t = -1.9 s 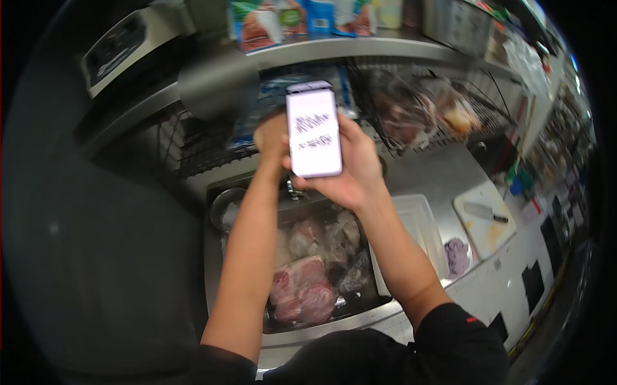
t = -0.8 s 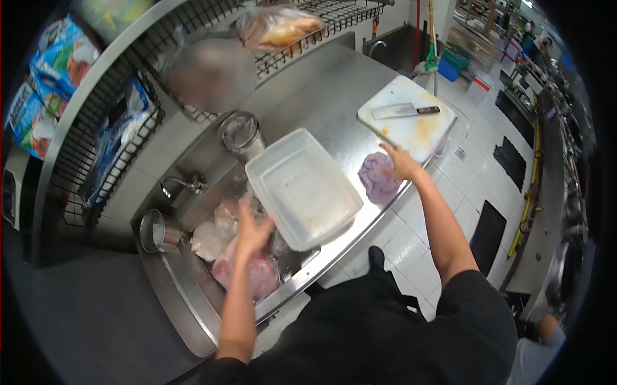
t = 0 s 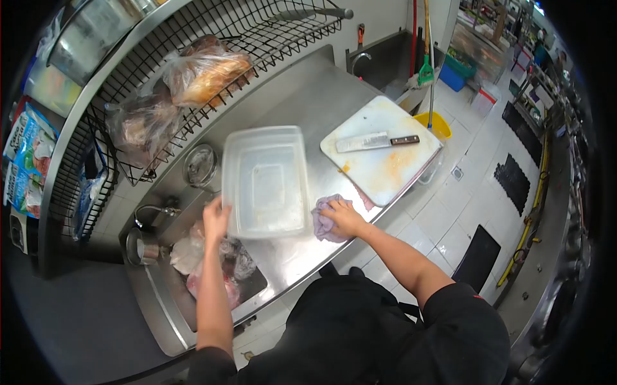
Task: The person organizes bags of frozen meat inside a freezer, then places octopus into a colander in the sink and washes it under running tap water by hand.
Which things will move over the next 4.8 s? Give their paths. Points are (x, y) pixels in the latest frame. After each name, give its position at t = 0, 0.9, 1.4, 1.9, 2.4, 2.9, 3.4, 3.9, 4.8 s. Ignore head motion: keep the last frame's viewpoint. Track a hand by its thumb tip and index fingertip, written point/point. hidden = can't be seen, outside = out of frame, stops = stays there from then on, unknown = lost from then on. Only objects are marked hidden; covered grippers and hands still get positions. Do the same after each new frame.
stack of translucent plastic tubs: (266, 181) (273, 118) (285, 118) stops
clear bag of orange meat: (208, 75) (208, 75) (203, 77) (211, 65) (202, 73) (209, 41) (166, 93) (169, 311) (207, 380)
left hand: (228, 204)/(227, 192) (301, 266)/(304, 266) (302, 257)/(302, 256) (300, 299)/(301, 297) (264, 316)/(267, 314) (285, 310)/(287, 308) (276, 317)/(278, 315) outside outside
right hand: (333, 228)/(322, 212) (308, 118)/(308, 113) (177, 69)/(179, 51) (190, 6)/(188, 9) (181, 62)/(177, 44) outside (164, 38)/(169, 29) (135, 309)/(128, 296) (200, 384)/(199, 383)

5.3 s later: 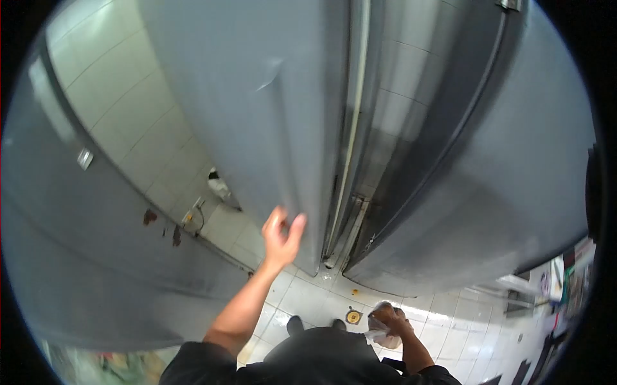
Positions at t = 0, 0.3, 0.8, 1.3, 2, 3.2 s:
clear bag of orange meat: (384, 325) (382, 353) (380, 347) (378, 330) (362, 341) (366, 337)
grey freezer door: (255, 125) (140, 144) (122, 161) (114, 126) stops
left hand: (304, 217)/(289, 223) (283, 289)/(260, 274) (266, 277)/(269, 286) (331, 22)/(316, 11) (313, 28)/(307, 16) (324, 28)/(307, 12)
right hand: (386, 333)/(388, 313) (374, 354)/(381, 341) (366, 346)/(370, 346) (367, 334)/(370, 333) (361, 337)/(366, 334) (365, 335)/(371, 332)

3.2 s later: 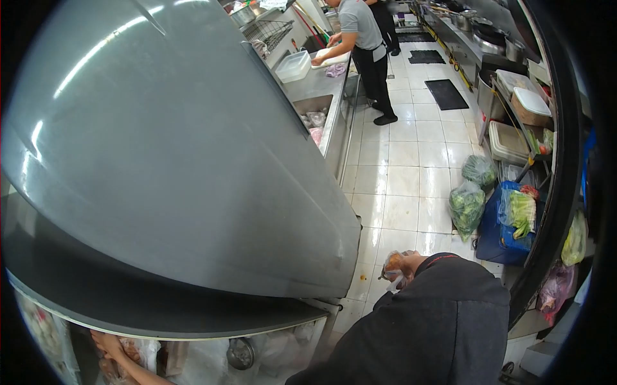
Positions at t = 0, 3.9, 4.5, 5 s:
clear bag of orange meat: (396, 268) (420, 257) (426, 257) (405, 257)
left hand: (101, 320)/(88, 326) outside (242, 368)/(243, 367) (246, 363)/(245, 360)
right hand: (393, 270)/(390, 264) (427, 267)/(422, 257) (425, 269)/(424, 258) (411, 267)/(409, 259)

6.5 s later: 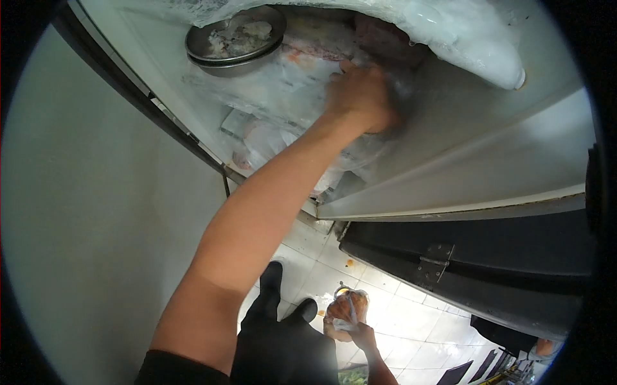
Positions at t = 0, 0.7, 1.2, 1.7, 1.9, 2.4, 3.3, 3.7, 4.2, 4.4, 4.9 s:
clear bag of orange meat: (346, 314) (340, 319) (300, 144) (348, 119) (360, 118) (355, 112) stops
small frosty plastic bag: (393, 99) (299, 59) hidden hidden hidden hidden hidden hidden hidden hidden hidden
knotted clear bag of orange meat: hidden hidden hidden hidden hidden hidden hidden outside (300, 155) (311, 145) (317, 142)
left hand: (390, 110)/(366, 73) (296, 90)/(288, 55) (244, 214)/(243, 183) (353, 106)/(296, 82) (349, 93)/(307, 58) unknown
right hand: (348, 329)/(353, 325) (346, 343)/(355, 331) (366, 198)/(389, 140) (339, 346)/(344, 329) (369, 364)/(371, 354) unknown

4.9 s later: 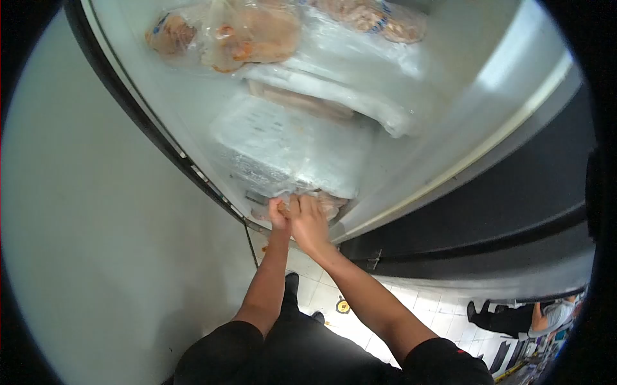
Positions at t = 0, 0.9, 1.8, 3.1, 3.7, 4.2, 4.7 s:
clear bag of meat with marker writing: (227, 34) (227, 34) (227, 34) (227, 34) (231, 21) (209, 20) (174, 132)
left hand: (274, 193)/(286, 187) (294, 180)/(289, 178) (265, 170)/(265, 166) (272, 171)/(266, 166) (163, 22)/(149, 26) (154, 40)/(155, 51) (209, 181)/(196, 156)
right hand: (294, 213)/(294, 193) (311, 248)/(315, 243) (319, 252)/(323, 244) (309, 249)/(310, 239) (274, 159)/(272, 121) outside (57, 285)/(114, 310)

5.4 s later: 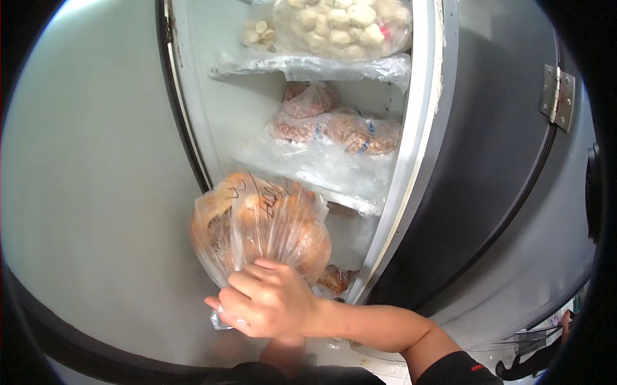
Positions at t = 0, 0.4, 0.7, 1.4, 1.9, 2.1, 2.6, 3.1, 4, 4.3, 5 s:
stacked steel bowls of frozen food: hidden hidden hidden (283, 251) (280, 250) (278, 251) (265, 274) (259, 240) (298, 210) stops
clear bag of meat with marker writing: (260, 234) (272, 264) (291, 312) (350, 362) outside outside outside outside outside (381, 383) (347, 356)
left hand: (267, 264)/(264, 250) (268, 290)/(267, 274) (268, 322)/(270, 310) (274, 254)/(268, 256) (271, 237)/(271, 238) (274, 245)/(269, 248) (264, 282)/(251, 285) (260, 255)/(254, 254) (289, 216)/(285, 220) (291, 219)/(282, 224) (282, 260)/(274, 261)
right hand: (222, 300)/(248, 304) (248, 315)/(244, 305) (268, 328)/(267, 318) (345, 363)/(351, 356) outside outside outside outside outside outside/(389, 381) (353, 352)/(352, 344)

